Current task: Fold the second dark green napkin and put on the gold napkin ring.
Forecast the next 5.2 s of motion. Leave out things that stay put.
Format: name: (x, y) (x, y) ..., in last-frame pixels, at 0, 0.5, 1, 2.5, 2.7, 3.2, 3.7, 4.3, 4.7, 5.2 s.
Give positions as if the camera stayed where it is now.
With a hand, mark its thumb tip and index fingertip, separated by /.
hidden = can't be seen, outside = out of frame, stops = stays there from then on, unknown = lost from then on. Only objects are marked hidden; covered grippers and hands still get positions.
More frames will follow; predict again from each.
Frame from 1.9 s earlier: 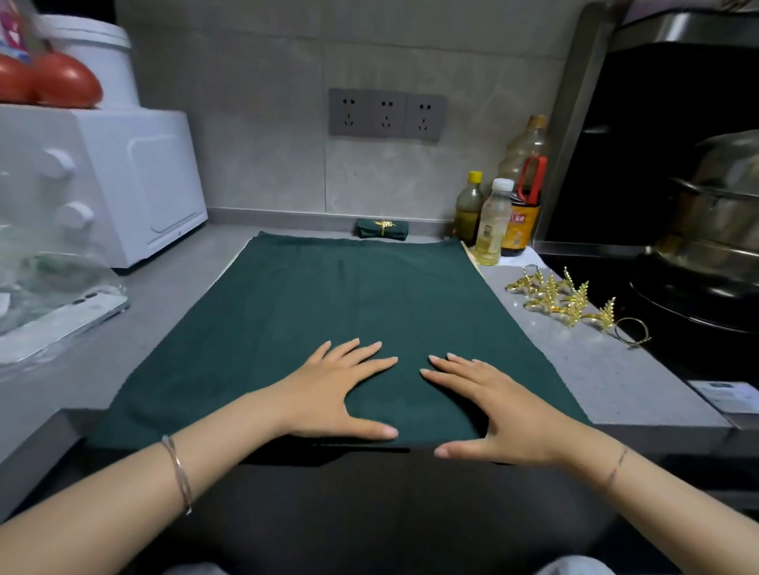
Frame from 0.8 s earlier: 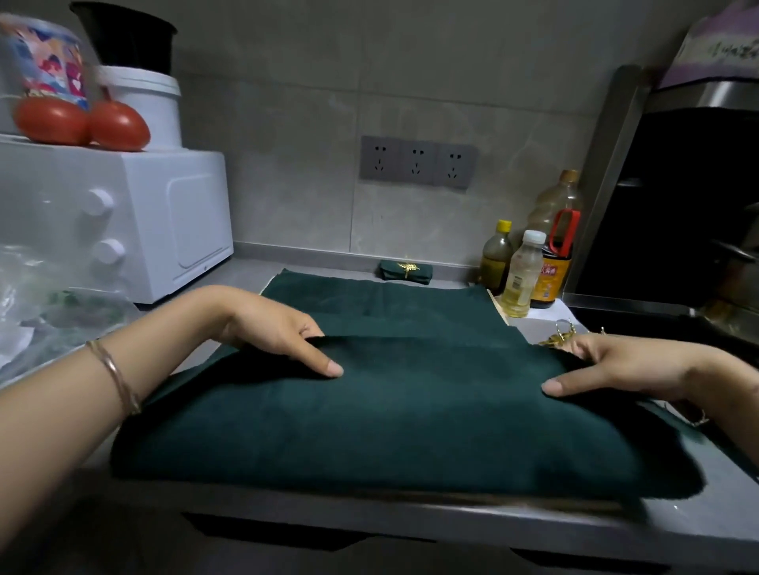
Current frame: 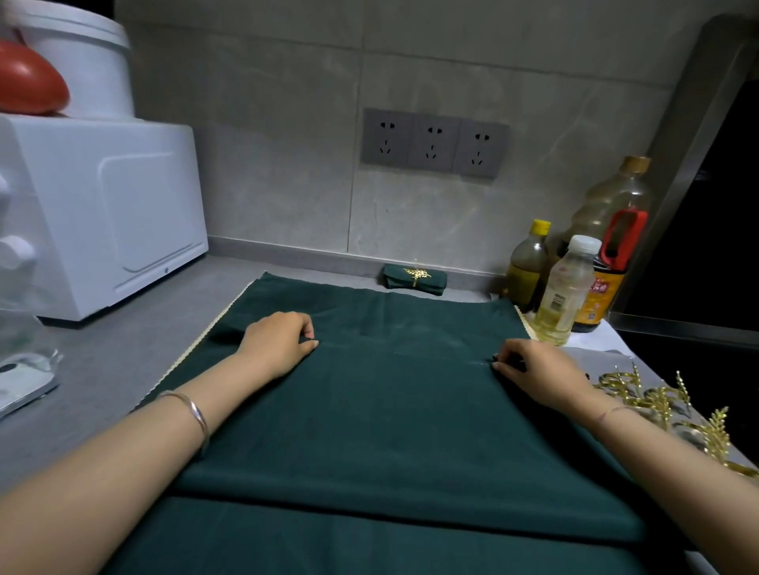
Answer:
dark green cloth napkin: (397, 409) (396, 401) (385, 406) (392, 424) (393, 421) (394, 432) (399, 419) (394, 404) (412, 405) (403, 410)
left hand: (318, 333)/(309, 336) (317, 324)/(310, 325) (378, 422)/(370, 386) (311, 509)/(340, 418) (289, 482)/(339, 428) (283, 434)/(236, 450) (293, 391)/(275, 389) (304, 365)/(294, 358) (398, 388)/(400, 362) (399, 390)/(399, 359)
right hand: (492, 363)/(500, 365) (490, 351)/(498, 349) (407, 401)/(397, 367) (500, 525)/(478, 433) (504, 513)/(468, 446) (552, 471)/(570, 501) (503, 415)/(516, 414) (497, 391)/(507, 393) (494, 391)/(476, 372) (416, 389)/(420, 362)

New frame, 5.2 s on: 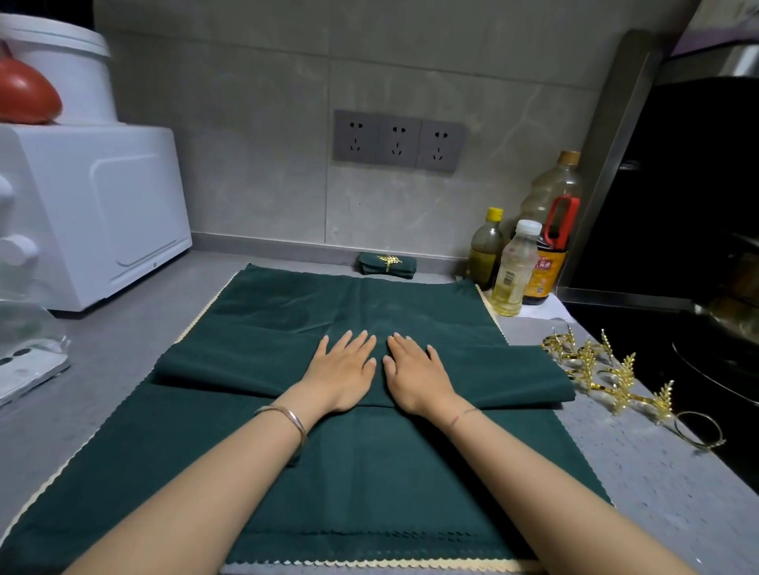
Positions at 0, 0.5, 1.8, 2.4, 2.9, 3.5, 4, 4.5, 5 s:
dark green cloth napkin: (377, 373) (385, 376) (357, 374) (362, 366) (359, 366) (386, 400) (385, 424) (393, 300) (388, 326)
left hand: (373, 355)/(373, 331) (381, 360)/(375, 333) (271, 348)/(254, 325) (347, 330)/(336, 345) (349, 341)/(337, 340) (364, 386)/(347, 382) (413, 401)/(434, 390) (343, 295)/(356, 357) (356, 340)/(340, 351)
right hand: (388, 354)/(392, 333) (483, 358)/(499, 339) (394, 357)/(399, 334) (352, 384)/(354, 379) (352, 395)/(360, 409) (440, 406)/(428, 396) (430, 481)/(410, 464) (433, 258)/(424, 256) (416, 291)/(421, 310)

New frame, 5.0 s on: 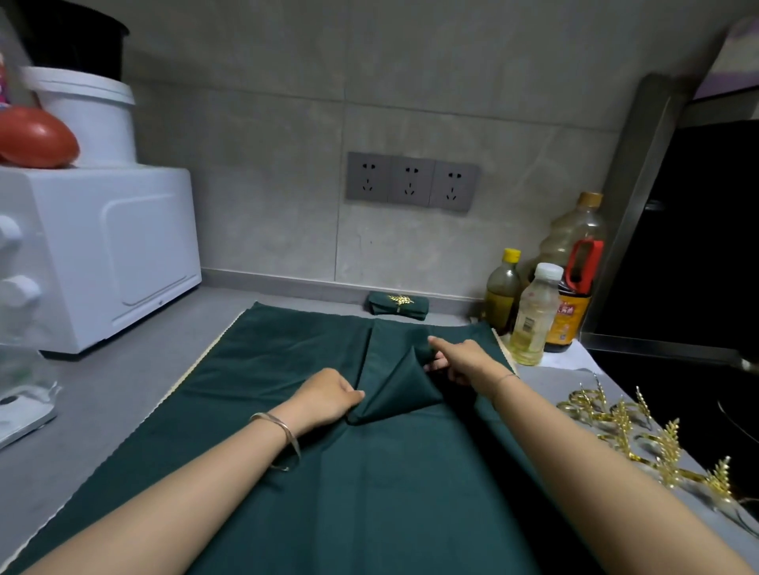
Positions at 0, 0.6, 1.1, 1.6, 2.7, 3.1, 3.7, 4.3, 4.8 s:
dark green cloth napkin: (397, 377) (421, 408) (420, 414) (422, 413) (431, 490) (433, 464) (422, 426) (421, 437) (431, 439)
left hand: (362, 392)/(344, 406) (382, 419)/(361, 439) (384, 428)/(370, 462) (415, 452)/(424, 410) outside/(417, 466) (367, 499)/(396, 473) (391, 436)/(360, 460) (417, 435)/(412, 395) (427, 454)/(422, 412)
right hand: (428, 338)/(434, 359) (461, 406)/(493, 447) (464, 421)/(476, 442) (443, 485)/(427, 422) outside/(442, 486) (484, 534)/(450, 474) (461, 438)/(475, 441) (430, 436)/(428, 400) (442, 478)/(437, 417)

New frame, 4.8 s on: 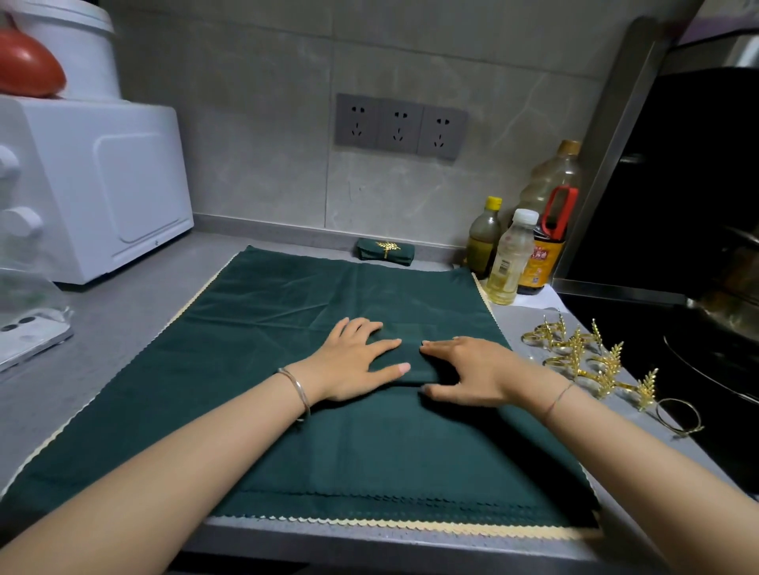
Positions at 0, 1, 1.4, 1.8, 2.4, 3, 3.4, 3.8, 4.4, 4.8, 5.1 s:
dark green cloth napkin: (409, 356) (416, 382) (407, 373) (421, 379) (411, 380) (413, 393) (413, 379) (421, 379) (430, 372) (428, 359) (450, 365)
left hand: (405, 366)/(403, 336) (370, 405)/(381, 386) (376, 371)/(338, 380) (419, 400)/(422, 350) (393, 384)/(411, 362) (376, 417)/(378, 403) (384, 365)/(377, 372) (391, 369)/(417, 352) (419, 369)/(427, 352) (431, 368)/(427, 346) (466, 368)/(459, 348)
right hand: (418, 384)/(416, 340) (452, 414)/(446, 399) (444, 366)/(462, 383) (436, 375)/(455, 375) (438, 390)/(419, 362) (451, 411)/(438, 392) (449, 377)/(445, 378) (445, 373)/(447, 372) (442, 384)/(440, 360) (442, 365)/(441, 364) (549, 355)/(566, 332)

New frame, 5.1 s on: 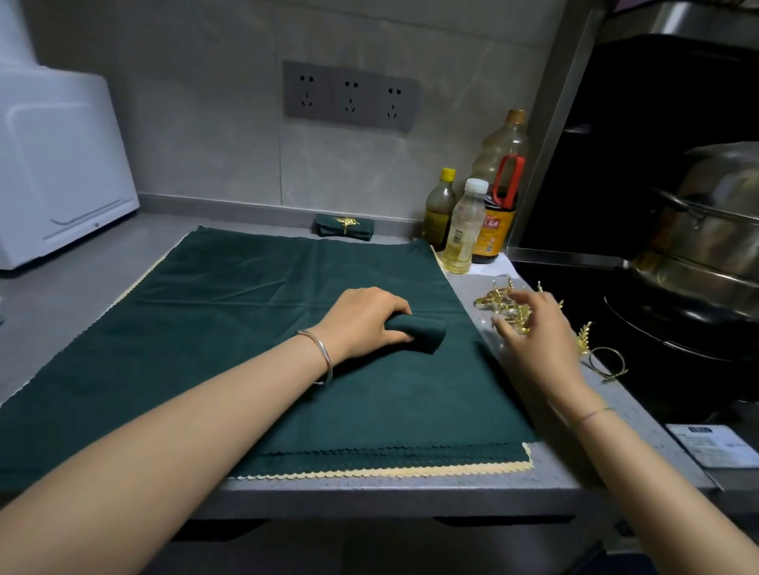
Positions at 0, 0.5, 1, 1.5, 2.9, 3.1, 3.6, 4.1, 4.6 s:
dark green cloth napkin: (401, 330) (442, 335) (366, 303) (348, 287) (360, 307) (360, 307) (351, 296) (359, 302) (368, 300)
gold leaf napkin ring: (544, 338) (556, 338) (452, 291) (413, 265) (386, 271) (382, 275) (372, 242) (379, 249) (382, 247)
left hand: (416, 331)/(410, 314) (461, 338)/(454, 317) (382, 307)/(372, 296) (364, 293)/(357, 286) (377, 304)/(379, 297) (376, 309)/(380, 298) (371, 279)/(377, 251) (380, 280)/(385, 257) (390, 278)/(388, 257)
right hand: (494, 315)/(509, 293) (532, 335)/(544, 330) (448, 277)/(449, 283) (417, 259)/(413, 273) (389, 275)/(383, 286) (385, 280)/(378, 291) (383, 265)/(389, 257) (390, 273)/(396, 266) (394, 268)/(403, 267)

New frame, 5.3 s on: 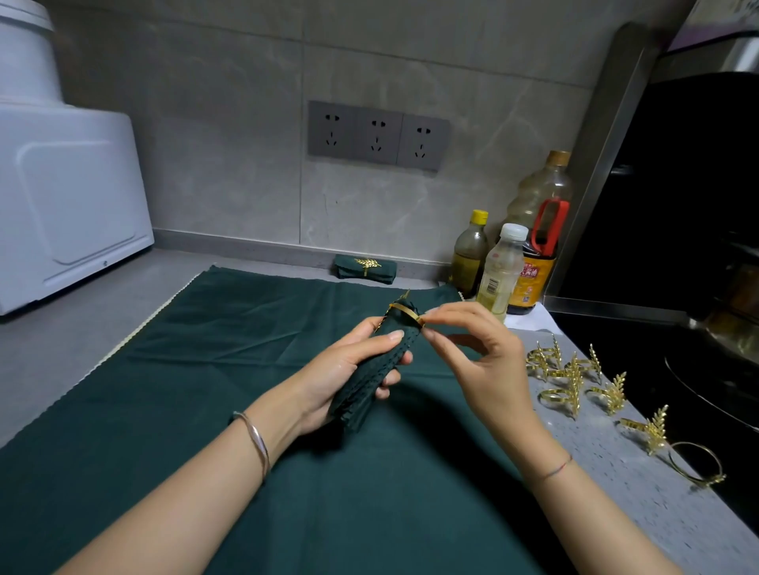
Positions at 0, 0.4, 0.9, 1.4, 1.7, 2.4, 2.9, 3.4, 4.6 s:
dark green cloth napkin: (372, 365) (375, 364) (374, 375) (392, 349) (406, 395) (399, 388) (398, 384) (390, 344) (365, 275)
gold leaf napkin ring: (403, 313) (400, 324) (406, 353) (389, 341) (410, 387) (406, 382) (399, 374) (391, 336) (366, 266)
left hand: (405, 337)/(413, 327) (401, 343)/(404, 322) (410, 383)/(407, 352) (406, 365)/(388, 340) (389, 418)/(393, 372) (384, 400)/(389, 372) (374, 394)/(366, 354) (353, 354)/(362, 340) (359, 312)/(335, 289)
right hand: (427, 330)/(424, 315) (414, 332)/(426, 326) (410, 371)/(418, 353) (435, 360)/(439, 338) (447, 417)/(449, 382) (400, 408)/(399, 372) (433, 381)/(457, 388) (427, 355)/(438, 358) (394, 307)/(411, 295)

